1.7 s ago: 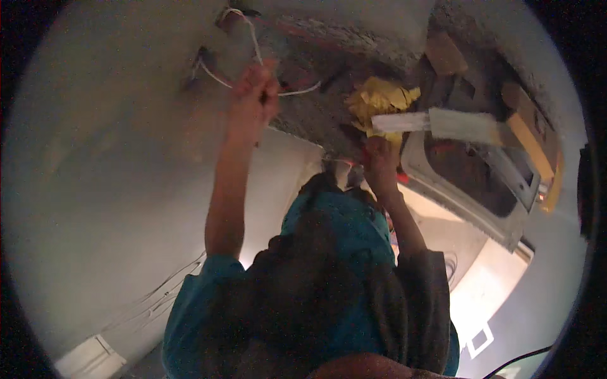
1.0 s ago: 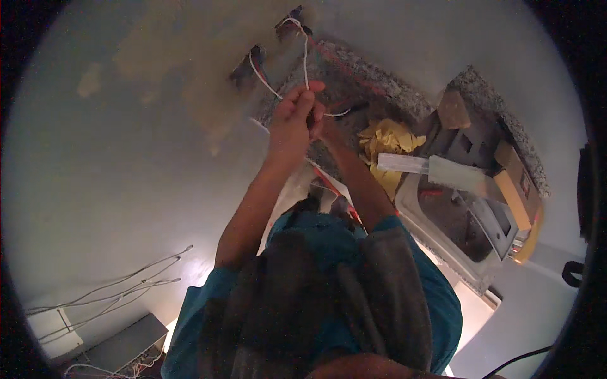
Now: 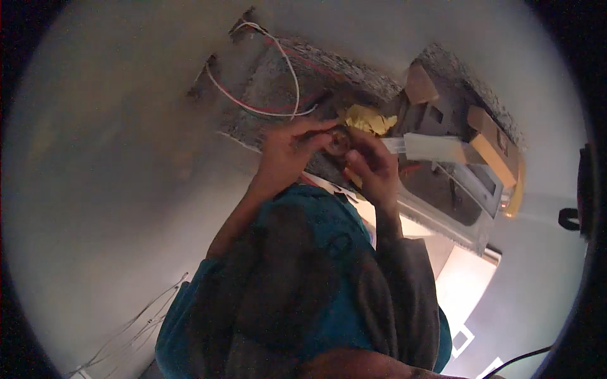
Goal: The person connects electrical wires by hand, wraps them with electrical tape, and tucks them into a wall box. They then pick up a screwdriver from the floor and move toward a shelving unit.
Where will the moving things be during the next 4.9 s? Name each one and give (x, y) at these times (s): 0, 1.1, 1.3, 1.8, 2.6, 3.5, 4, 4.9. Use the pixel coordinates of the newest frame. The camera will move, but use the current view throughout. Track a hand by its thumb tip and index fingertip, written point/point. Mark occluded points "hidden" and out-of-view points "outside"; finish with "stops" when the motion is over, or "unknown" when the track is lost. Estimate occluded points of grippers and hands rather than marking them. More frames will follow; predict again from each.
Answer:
black electrical tape roll: (337, 142) (328, 142) (341, 134) (342, 143) (341, 131) (328, 73) (293, 16) (273, 17)
white electrical wire: (289, 64) (289, 64) (289, 64) (289, 64) (289, 64) (289, 64) (272, 52) (256, 39)
left hand: (327, 141)/(332, 123) (330, 146)/(325, 122) (339, 136)/(338, 116) (335, 142)/(336, 137) (342, 141)/(330, 123) (312, 87)/(307, 85) (269, 36)/(254, 36) (277, 40)/(255, 32)
right hand: (350, 154)/(355, 128) (336, 153)/(330, 129) (349, 143)/(349, 120) (351, 146)/(350, 125) (354, 135)/(351, 121) (329, 77)/(321, 64) (294, 18)/(296, 19) (269, 21)/(271, 20)

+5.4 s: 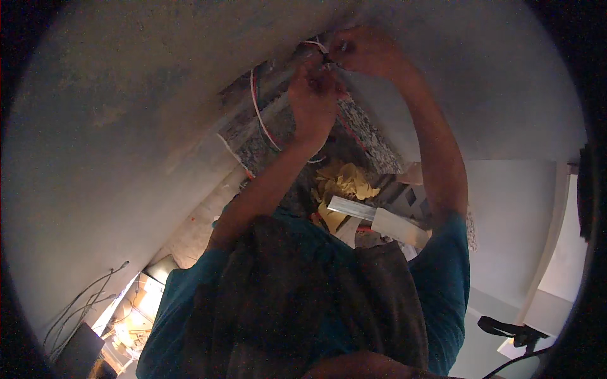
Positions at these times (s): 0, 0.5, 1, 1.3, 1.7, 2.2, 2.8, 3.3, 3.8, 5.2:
black electrical tape roll: (340, 49) (334, 53) (316, 57) (308, 66) (306, 63) (331, 57) (328, 60) (303, 64) (337, 66) (341, 61)
white electrical wire: (331, 81) (316, 108) (328, 105) (327, 106) (327, 106) (316, 99) (315, 104) (314, 108) stops
left hand: (328, 78)/(321, 59) (320, 77)/(323, 58) (331, 73)/(323, 57) (325, 77)/(319, 69) (326, 84)/(312, 71) (318, 84)/(316, 66) (319, 78)/(314, 64) (317, 82)/(301, 69) (316, 77)/(315, 65) (315, 84)/(317, 70)
right hand: (335, 55)/(334, 50) (340, 55)/(335, 53) (330, 59)/(323, 53) (324, 64)/(312, 57) (332, 67)/(324, 49) (323, 69)/(316, 45) (329, 67)/(325, 61) (322, 64)/(315, 50) (336, 73)/(333, 59) (325, 65)/(332, 61)

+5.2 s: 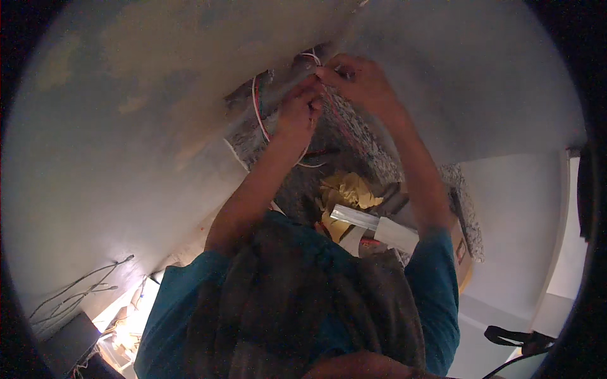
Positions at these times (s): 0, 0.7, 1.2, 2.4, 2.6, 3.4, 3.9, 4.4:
black electrical tape roll: (340, 72) (303, 73) (310, 77) (337, 66) (329, 70) (305, 71) (337, 65) (334, 69)
left hand: (317, 94)/(318, 81) (315, 92)/(314, 91) (316, 101)/(300, 80) (315, 79)/(315, 76) (318, 85)/(319, 81) (316, 88)/(314, 80) (324, 83)/(329, 75) (317, 79)/(318, 77)
right hand: (324, 76)/(332, 72) (320, 85)/(318, 78) (310, 86)/(312, 62) (329, 72)/(326, 69) (328, 76)/(324, 72) (308, 81)/(305, 59) (320, 71)/(331, 69) (331, 70)/(328, 68)

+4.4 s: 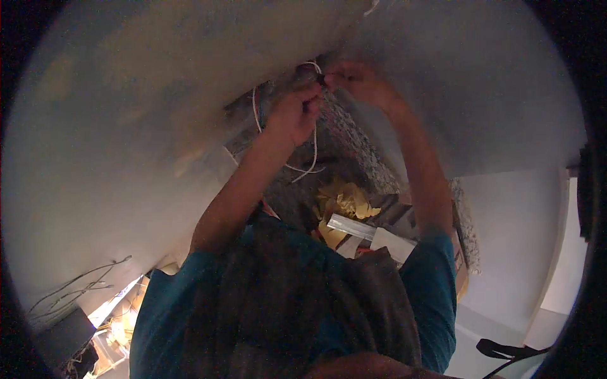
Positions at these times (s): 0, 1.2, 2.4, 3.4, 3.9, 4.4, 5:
black electrical tape roll: (333, 79) (301, 79) (339, 84) (305, 74) (329, 73) (334, 74) (326, 79)
white electrical wire: (315, 128) (328, 129) (305, 129) (325, 134) (308, 127) stops
right hand: (329, 80)/(327, 77) (321, 85)/(311, 76) (334, 86)/(332, 78) (313, 80)/(315, 63) (326, 81)/(330, 63) (322, 80)/(323, 74) (326, 79)/(321, 76)

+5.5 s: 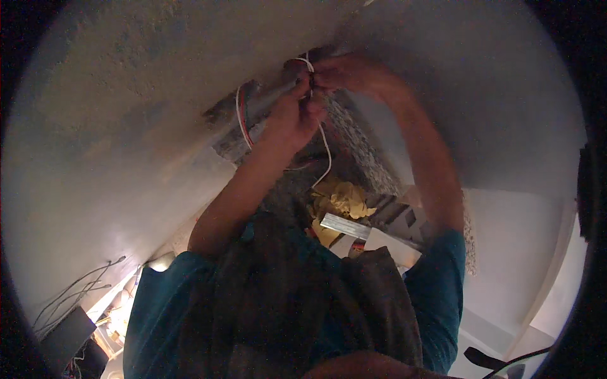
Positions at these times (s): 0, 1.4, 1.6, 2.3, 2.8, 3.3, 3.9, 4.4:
black electrical tape roll: (303, 74) (328, 70) (328, 75) (297, 76) (304, 72) (329, 74) (318, 83) (295, 76)
white electrical wire: (321, 127) (304, 126) (300, 124) (315, 132) (314, 131) (305, 127) (308, 130) (311, 131)
left hand: (302, 75)/(312, 80) (303, 81)/(306, 82) (302, 80)/(303, 84) (296, 79)/(305, 82) (307, 97)/(305, 92) (307, 85)/(312, 82) (294, 86)/(300, 88) (287, 83)/(297, 86)
right hand: (318, 80)/(309, 75) (308, 76)/(320, 73) (321, 82)/(322, 80) (321, 85)/(317, 77) (287, 87)/(297, 71) (308, 81)/(323, 80) (316, 88)/(316, 87) (316, 80)/(317, 72)

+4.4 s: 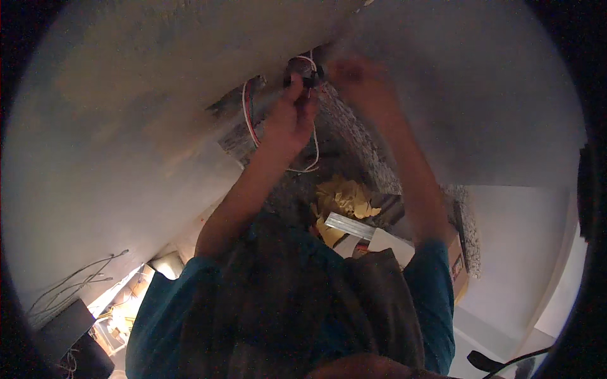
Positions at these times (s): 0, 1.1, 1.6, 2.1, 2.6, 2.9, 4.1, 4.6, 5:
black electrical tape roll: (300, 73) (329, 88) (312, 81) (298, 81) (294, 79) (310, 71) (297, 75) (296, 76) (320, 79)
white electrical wire: (315, 128) (302, 129) (304, 129) (308, 134) (310, 137) (302, 136) (310, 129) (320, 136) (300, 135)
left hand: (292, 80)/(301, 83) (302, 86)/(308, 77) (295, 85)/(302, 83) (296, 84)/(303, 87) (306, 96)/(303, 87) (302, 102)/(297, 91) (299, 85)/(304, 88) (302, 87)/(307, 91) (301, 96)/(305, 94)
right hand: (320, 77)/(321, 69) (319, 84)/(324, 85) (315, 89)/(315, 86) (311, 90)/(306, 81) (289, 91)/(295, 73) (296, 77)/(304, 67) (313, 88)/(312, 80) (294, 83)/(303, 67) (304, 78)/(317, 74)

